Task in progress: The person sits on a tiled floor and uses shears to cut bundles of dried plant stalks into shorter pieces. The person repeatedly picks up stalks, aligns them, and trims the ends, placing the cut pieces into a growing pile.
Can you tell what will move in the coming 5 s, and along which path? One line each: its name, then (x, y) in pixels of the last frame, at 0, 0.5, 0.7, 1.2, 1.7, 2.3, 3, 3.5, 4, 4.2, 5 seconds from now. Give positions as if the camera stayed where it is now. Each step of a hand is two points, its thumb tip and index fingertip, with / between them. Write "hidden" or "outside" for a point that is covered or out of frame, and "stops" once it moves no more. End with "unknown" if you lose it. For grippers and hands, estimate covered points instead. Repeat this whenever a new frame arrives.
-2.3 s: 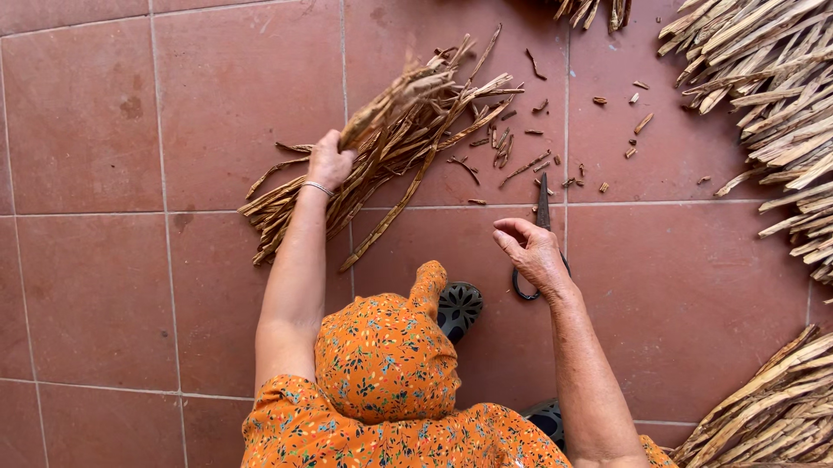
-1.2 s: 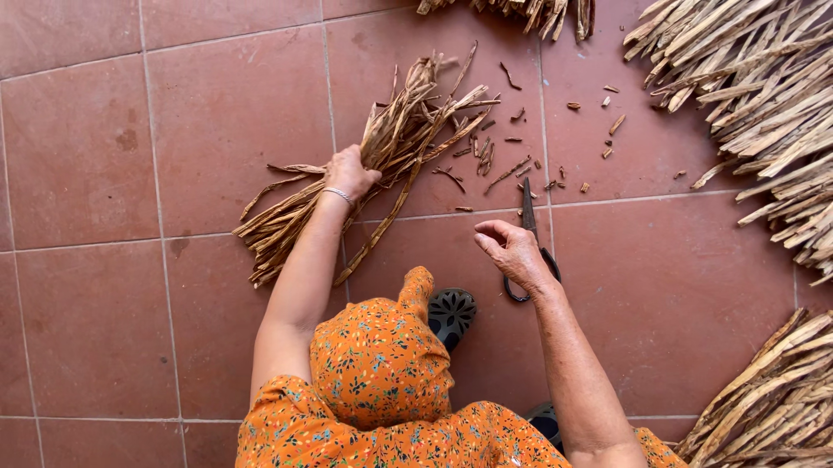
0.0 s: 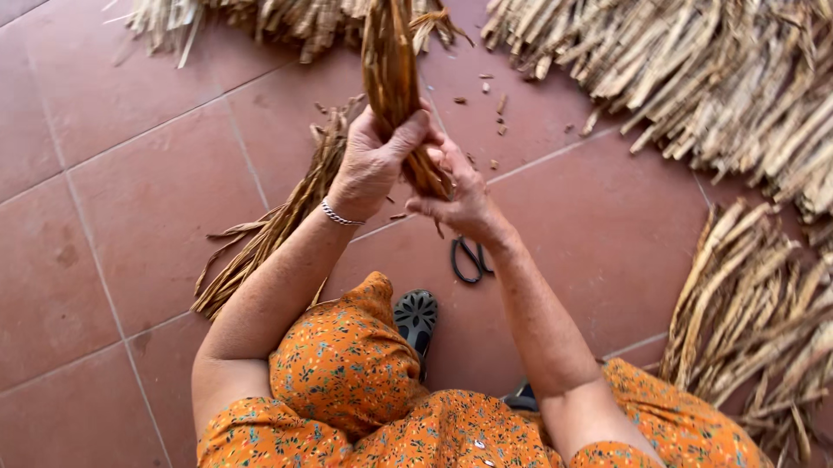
small bundle of dried stalks: (394, 91) (590, 122) (590, 125) (613, 170) (593, 188) (593, 192) (571, 190) (545, 193) (510, 211) (494, 214) (458, 201)
left hand: (420, 118)/(423, 109) (595, 186)/(604, 141) (597, 188)/(600, 147) (581, 188)/(566, 153) (529, 178)/(537, 195) (507, 184)/(484, 164) (522, 214)/(507, 211) (519, 225)/(514, 177) (413, 248)/(406, 233) (393, 267)/(387, 245) (466, 190)/(473, 189)
right hand: (409, 204)/(421, 145) (545, 194)/(549, 169) (543, 200)/(551, 173) (618, 154)/(598, 152) (640, 152)/(625, 146) (627, 163)/(618, 162) (590, 163)/(587, 156) (559, 172)/(551, 167) (558, 178)/(551, 174) (538, 181)/(532, 177) (485, 188)/(476, 172)

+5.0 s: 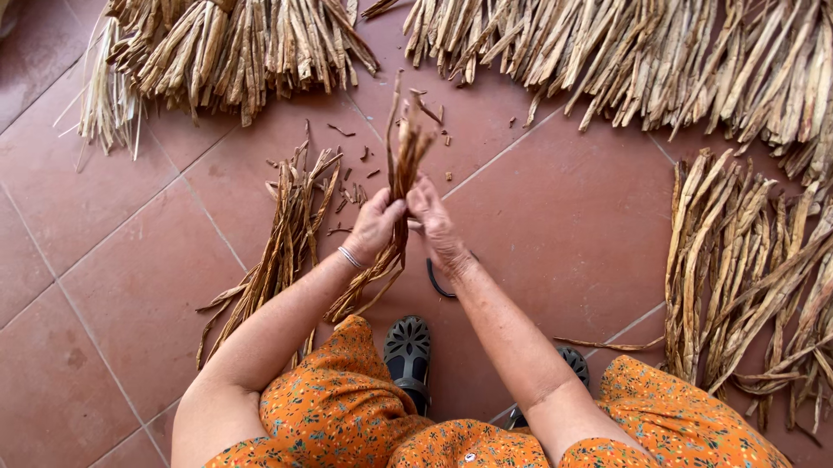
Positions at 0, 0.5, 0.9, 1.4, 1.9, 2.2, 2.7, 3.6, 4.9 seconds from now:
black metal shears: (435, 269) (427, 237) (433, 239) (429, 201) (425, 195) (444, 190) (429, 210) (456, 185) (444, 198)
small bundle of dried stalks: (397, 214) (351, 210) (341, 207) (323, 208) (340, 212) (330, 211) (328, 210) (342, 208) (342, 211)
left hand: (402, 201)/(410, 198) (358, 172)/(364, 176) (347, 175)/(352, 176) (307, 155)/(325, 161) (343, 178)/(352, 186) (338, 176)/(337, 181) (335, 172)/(334, 167) (364, 192)/(366, 181) (358, 179)/(370, 178)
right hand: (416, 196)/(409, 180) (443, 268)/(447, 245) (444, 258)/(452, 232) (458, 200)/(410, 200) (459, 188)/(405, 193) (464, 190)/(423, 189) (452, 212)/(418, 205) (480, 193)/(444, 165) (440, 215)/(445, 164)

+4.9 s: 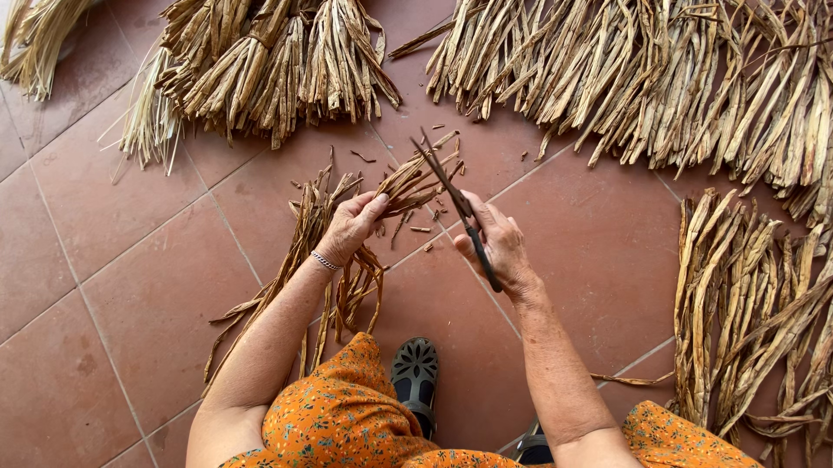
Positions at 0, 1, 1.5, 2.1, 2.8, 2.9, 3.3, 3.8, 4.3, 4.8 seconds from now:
black metal shears: (466, 218) (455, 220) (439, 227) (438, 226) (454, 212) (456, 211) (471, 204) (483, 200) (454, 218) (446, 225)
left hand: (383, 198)/(393, 198) (367, 186)/(370, 191) (364, 185)/(365, 187) (361, 184)/(365, 183) (366, 191)/(370, 193) (371, 195)/(375, 195) (384, 205)/(389, 209) (359, 197)/(359, 201) (355, 192)/(357, 198) (363, 198)/(365, 196)
right hand: (459, 237)/(466, 191) (449, 234)/(455, 203) (438, 245)/(441, 212) (427, 246)/(440, 209) (463, 223)/(443, 209) (470, 221)/(446, 204) (479, 210)/(457, 203) (488, 207)/(470, 196) (463, 234)/(444, 209) (447, 238)/(447, 208)

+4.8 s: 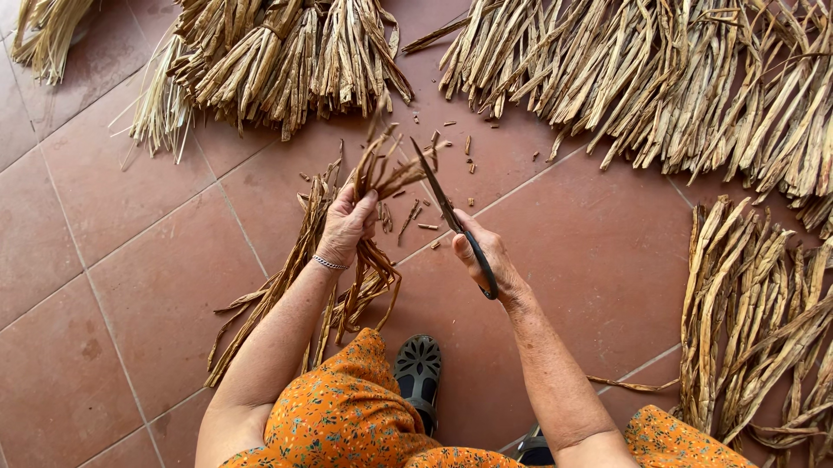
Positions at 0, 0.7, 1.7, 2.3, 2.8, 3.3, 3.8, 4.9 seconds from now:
black metal shears: (456, 224) (458, 226) (467, 219) (459, 226) (462, 222) (443, 239) (446, 239) (456, 234)
left hand: (373, 193)/(374, 192) (375, 198)/(377, 194) (351, 189)/(354, 199) (349, 189)/(351, 195) (364, 197)/(365, 200) (358, 192)/(356, 191) (363, 195)/(362, 194) (377, 207)/(374, 201)
right hand: (457, 236)/(456, 206) (464, 234)/(450, 217) (470, 223)/(463, 211) (469, 237)/(455, 215) (460, 230)/(455, 224) (458, 246)/(435, 235) (455, 241)/(434, 235) (444, 247)/(457, 234)

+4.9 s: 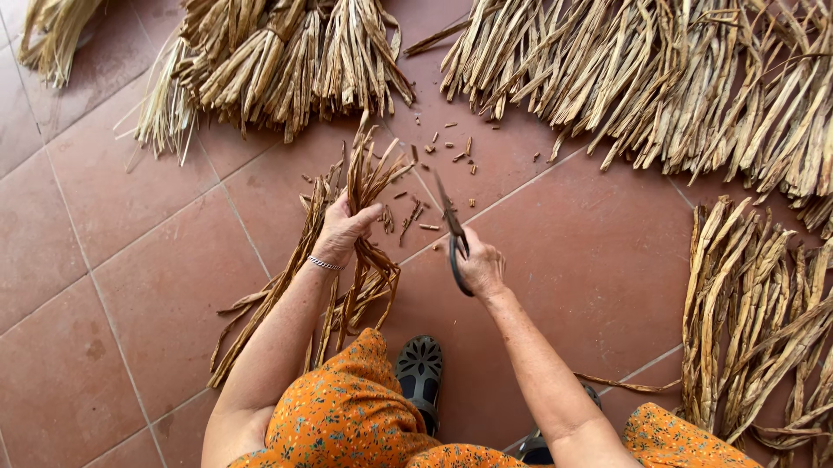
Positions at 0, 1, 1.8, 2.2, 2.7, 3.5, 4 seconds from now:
black metal shears: (454, 231) (460, 271) stops
small bundle of dried stalks: (358, 221) (417, 209) (651, 336) (645, 346) (619, 308) hidden hidden
thick bundle of dried stalks: (302, 252) (302, 252) (302, 252) (302, 252) (302, 252) (312, 250) (333, 260)
left hand: (375, 204)/(372, 198) (443, 241)/(440, 213) (450, 282)/(456, 267) (455, 287)/(460, 276) (458, 278)/(463, 269) (355, 262)/(323, 227) (360, 261)/(337, 245)
right hand: (442, 245)/(455, 231) (407, 256)/(410, 231) (645, 344)/(640, 341) (629, 363)/(624, 341) (593, 314)/(628, 295) (498, 315)/(496, 303) (502, 299)/(503, 287)

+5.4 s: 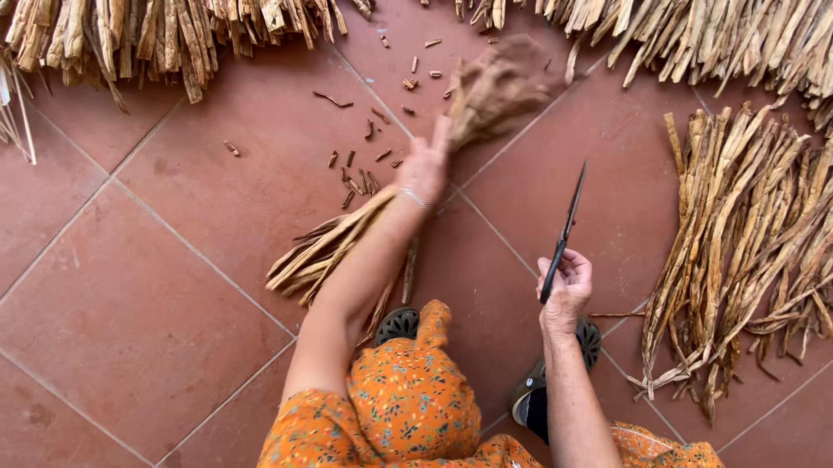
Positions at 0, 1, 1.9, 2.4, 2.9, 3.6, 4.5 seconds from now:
black metal shears: (562, 241) (432, 250) (445, 224) (443, 225) (464, 221) (410, 234) (381, 262)
thick bundle of dried stalks: (414, 175) (315, 274) (142, 383) (163, 407) (274, 339) (107, 311) (98, 298)
small stalk clippings: (375, 143) (180, 237) (28, 331) (48, 316) (18, 344) stops
left hand: (427, 160)/(442, 119) (349, 259)/(336, 222) (177, 335)/(125, 335) (182, 384)/(139, 375) (325, 294)/(317, 267) (123, 272)/(56, 258) (31, 275)/(57, 269)
right hand: (544, 259)/(564, 252) (433, 266)/(439, 246) (439, 249)/(458, 233) (435, 247)/(452, 229) (452, 245)/(470, 229) (418, 262)/(423, 244) (333, 296)/(293, 271)

